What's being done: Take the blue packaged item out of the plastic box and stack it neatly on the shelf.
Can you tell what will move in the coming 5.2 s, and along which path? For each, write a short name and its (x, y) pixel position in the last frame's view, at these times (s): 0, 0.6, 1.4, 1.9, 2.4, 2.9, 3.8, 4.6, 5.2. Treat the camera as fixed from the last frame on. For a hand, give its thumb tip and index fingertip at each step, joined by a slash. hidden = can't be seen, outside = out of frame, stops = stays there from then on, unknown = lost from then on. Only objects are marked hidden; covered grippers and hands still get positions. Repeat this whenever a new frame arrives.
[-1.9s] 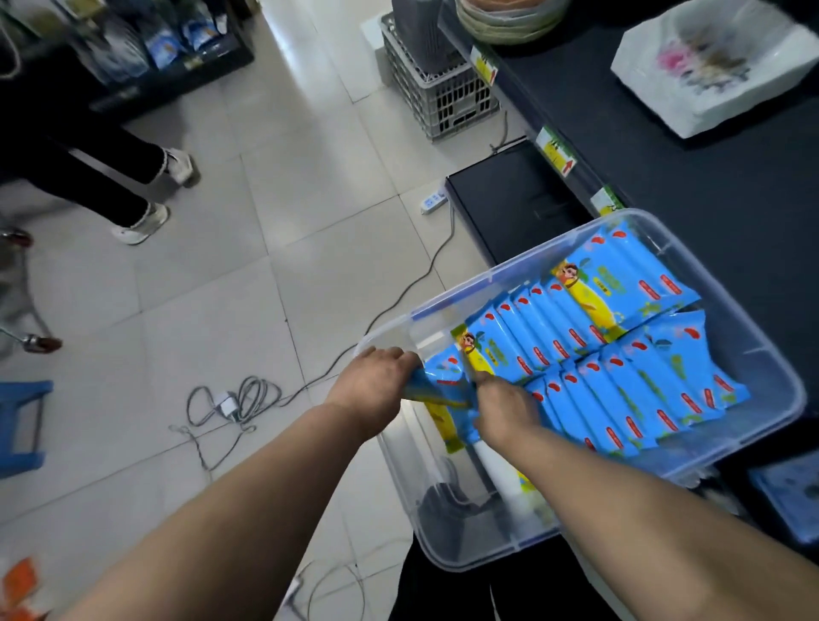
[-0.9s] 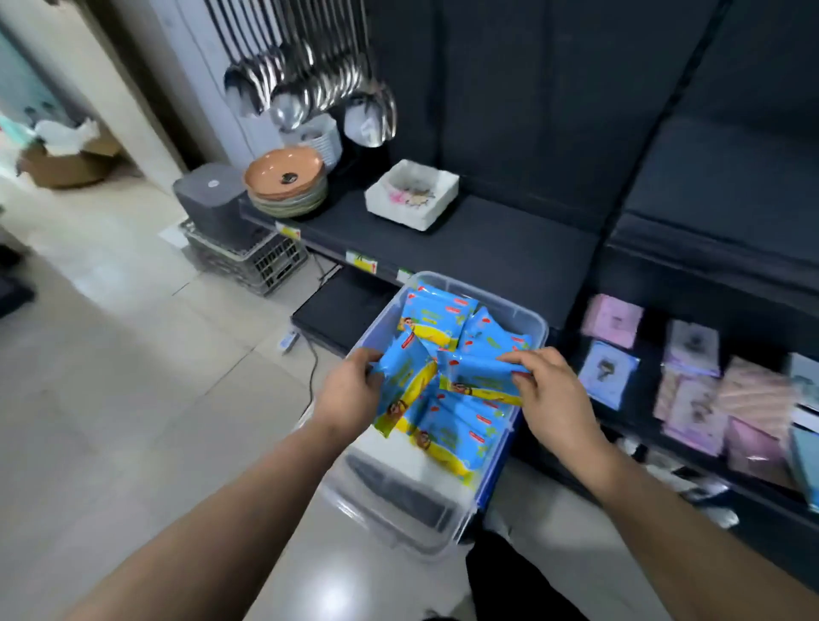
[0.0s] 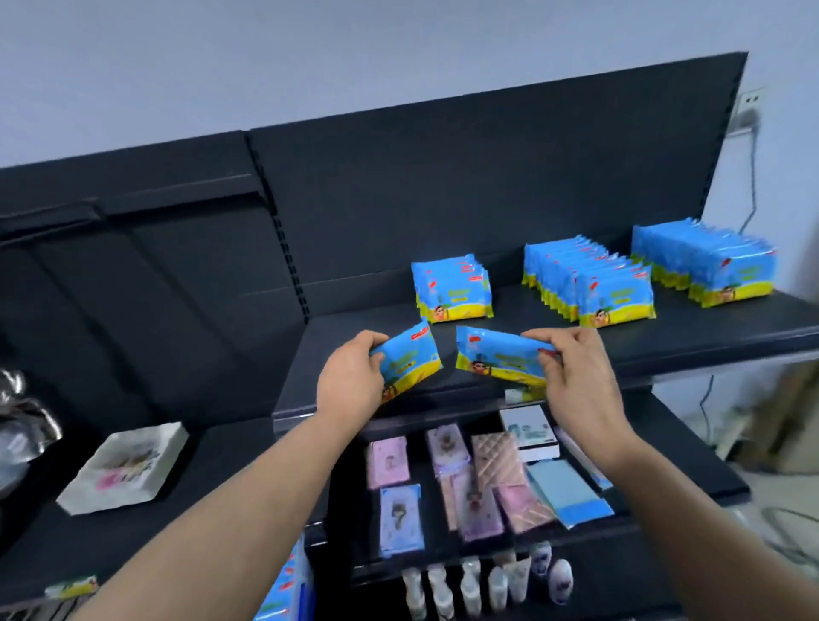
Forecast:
blue and yellow wipes pack: (407, 361) (472, 305) (455, 284) (455, 284) hidden hidden hidden hidden hidden
blue and yellow wipes pack: (502, 355) (506, 325) (462, 307) (460, 308) (467, 304) stops
left hand: (372, 352)/(383, 338) (451, 292)/(462, 288) (419, 300)/(411, 304) (446, 326)/(422, 309) (417, 346)/(402, 329) (253, 566)/(256, 528) outside outside outside
right hand: (546, 350)/(525, 332) (536, 309)/(519, 300) (490, 294)/(474, 280) (496, 303)/(476, 274) (473, 337)/(453, 311) (356, 478)/(328, 456) outside outside outside

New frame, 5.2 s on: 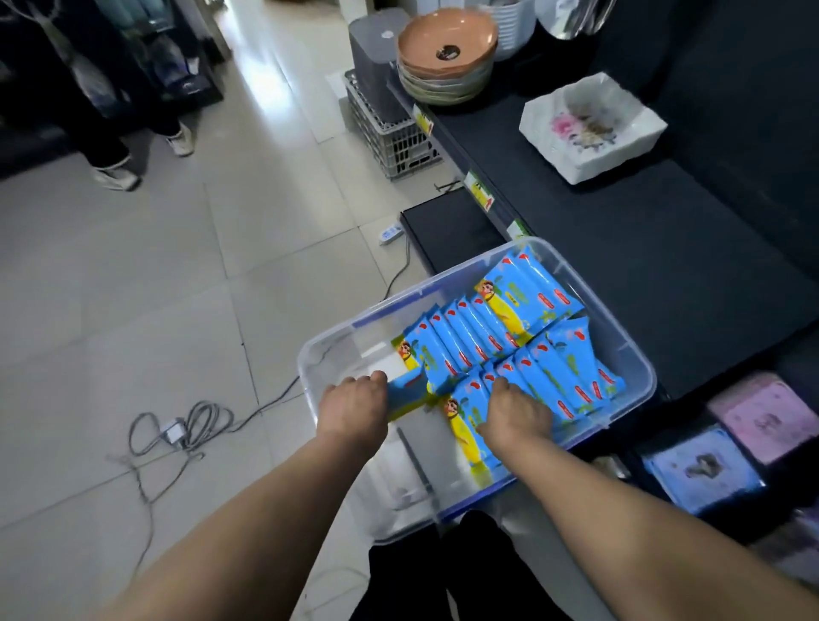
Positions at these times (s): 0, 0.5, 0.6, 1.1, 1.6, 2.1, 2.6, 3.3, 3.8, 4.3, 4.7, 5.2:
blue and yellow wipes pack: (404, 393) (394, 390) (398, 382) (415, 338) (620, 428) hidden hidden hidden hidden hidden hidden hidden
blue and yellow wipes pack: (499, 399) (507, 392) (513, 386) (535, 372) outside hidden hidden hidden outside outside hidden hidden
left hand: (377, 397)/(379, 385) (372, 398)/(368, 383) (376, 391)/(370, 377) (387, 356)/(386, 329) (563, 401)/(599, 364) unknown
right hand: (486, 420)/(500, 389) (505, 410)/(520, 383) (514, 404)/(525, 377) (558, 397)/(577, 362) outside unknown

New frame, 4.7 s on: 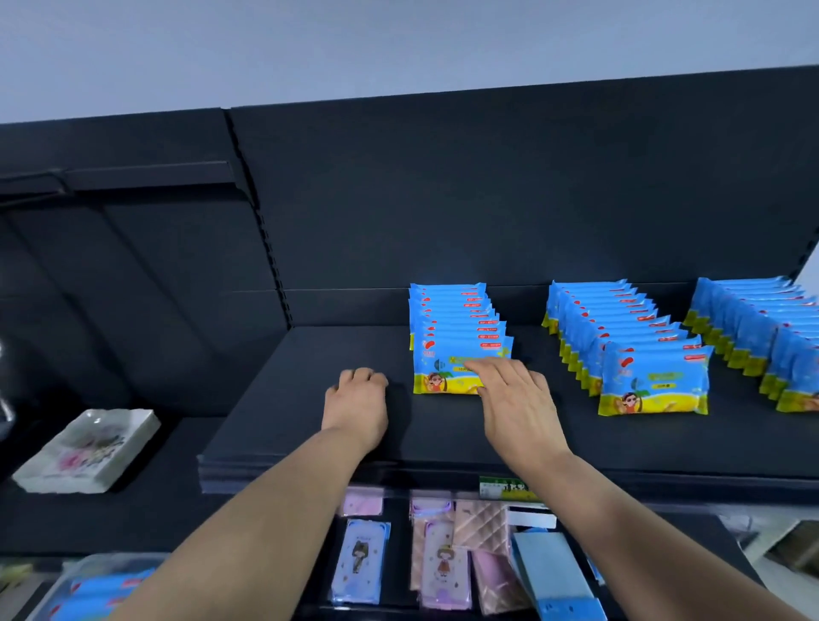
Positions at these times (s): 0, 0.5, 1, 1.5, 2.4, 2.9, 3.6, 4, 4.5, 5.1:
blue and yellow wipes pack: hidden hidden outside outside outside outside outside outside (153, 582) (438, 403)
blue and yellow wipes pack: hidden hidden hidden hidden hidden outside outside outside (276, 620) (512, 475)
left hand: (366, 401)/(382, 372) (206, 529)/(226, 477) outside outside outside outside outside outside (122, 571)/(141, 536) (417, 385)/(428, 360)
right hand: (490, 405)/(470, 367) (351, 505)/(309, 469) outside outside outside outside outside outside/(145, 608) outside/(333, 592) (571, 472)/(553, 447)

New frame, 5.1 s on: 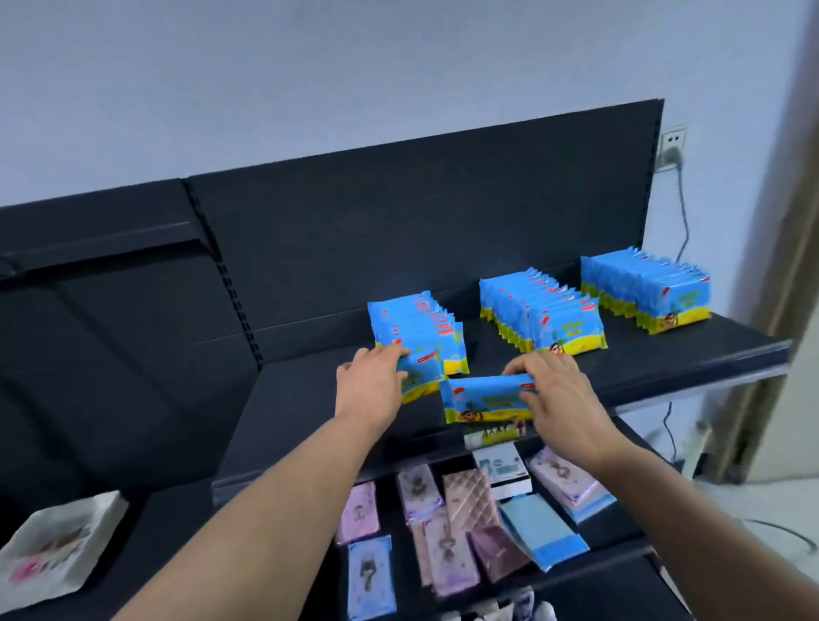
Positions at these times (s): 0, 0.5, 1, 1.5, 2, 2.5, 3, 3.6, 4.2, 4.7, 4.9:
blue and yellow wipes pack: (420, 374) (450, 355) (429, 346) hidden hidden hidden hidden hidden hidden hidden hidden
blue and yellow wipes pack: (486, 398) (496, 374) (439, 366) (427, 367) (431, 366) (438, 366) stops
left hand: (400, 365)/(403, 346) (437, 340)/(434, 328) (373, 361)/(370, 353) (417, 386)/(392, 361) (415, 386)/(373, 362) (266, 504)/(279, 468) outside outside outside outside outside
right hand: (525, 390)/(508, 375) (521, 362)/(507, 352) (464, 364)/(451, 344) (454, 370)/(443, 328) (454, 369)/(447, 332) (356, 457)/(337, 438) outside outside outside outside outside

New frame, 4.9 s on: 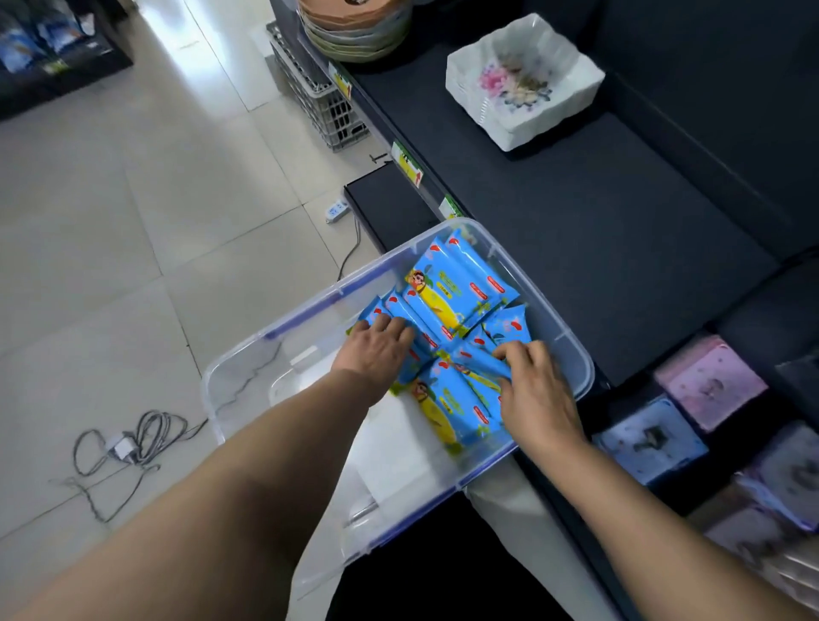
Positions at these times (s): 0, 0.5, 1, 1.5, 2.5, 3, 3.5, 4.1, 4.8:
blue and yellow wipes pack: (388, 343) (341, 388) (337, 371) (488, 449) outside outside outside outside hidden
blue and yellow wipes pack: (481, 361) (475, 372) (464, 376) (643, 480) outside outside outside outside outside
left hand: (392, 350)/(413, 319) (360, 370)/(361, 351) (308, 377)/(315, 346) (433, 437)/(462, 389) unknown
right hand: (507, 386)/(498, 362) (501, 404)/(490, 373) (470, 433)/(463, 397) outside unknown

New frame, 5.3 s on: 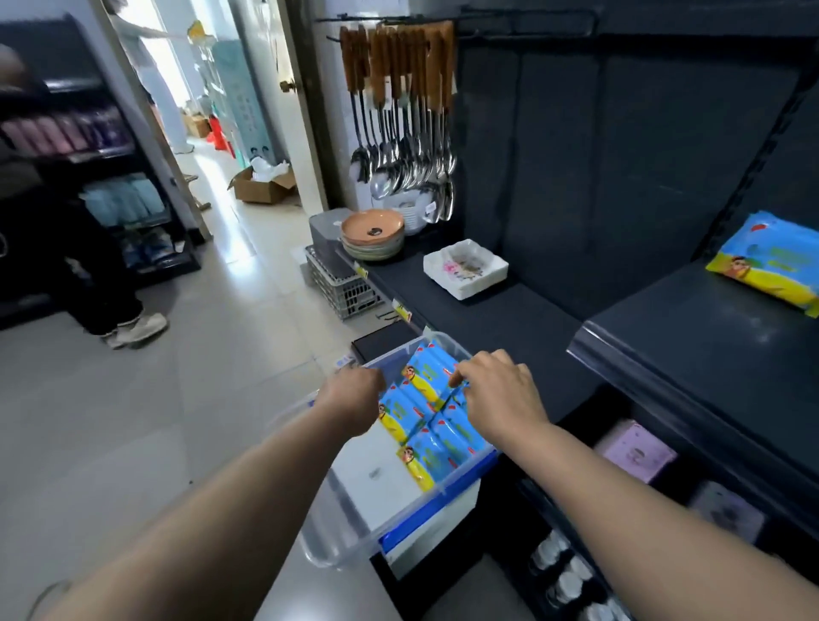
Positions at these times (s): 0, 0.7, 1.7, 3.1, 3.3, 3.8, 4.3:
blue and yellow wipes pack: (429, 375) (429, 375) (396, 367) (357, 354) (403, 344) (637, 313) (740, 310)
blue and yellow wipes pack: hidden (436, 354) (430, 353) (406, 363) (452, 366) (758, 398) outside
left hand: (363, 392)/(379, 379) (384, 392)/(399, 375) (391, 368)/(384, 362) (331, 347)/(341, 336) (379, 332)/(392, 316) (604, 288)/(617, 271) (705, 283)/(721, 270)
right hand: (469, 383)/(448, 373) (468, 414)/(455, 407) (457, 365)/(450, 353) (444, 382)/(436, 356) (505, 393)/(496, 360) outside/(815, 394) outside

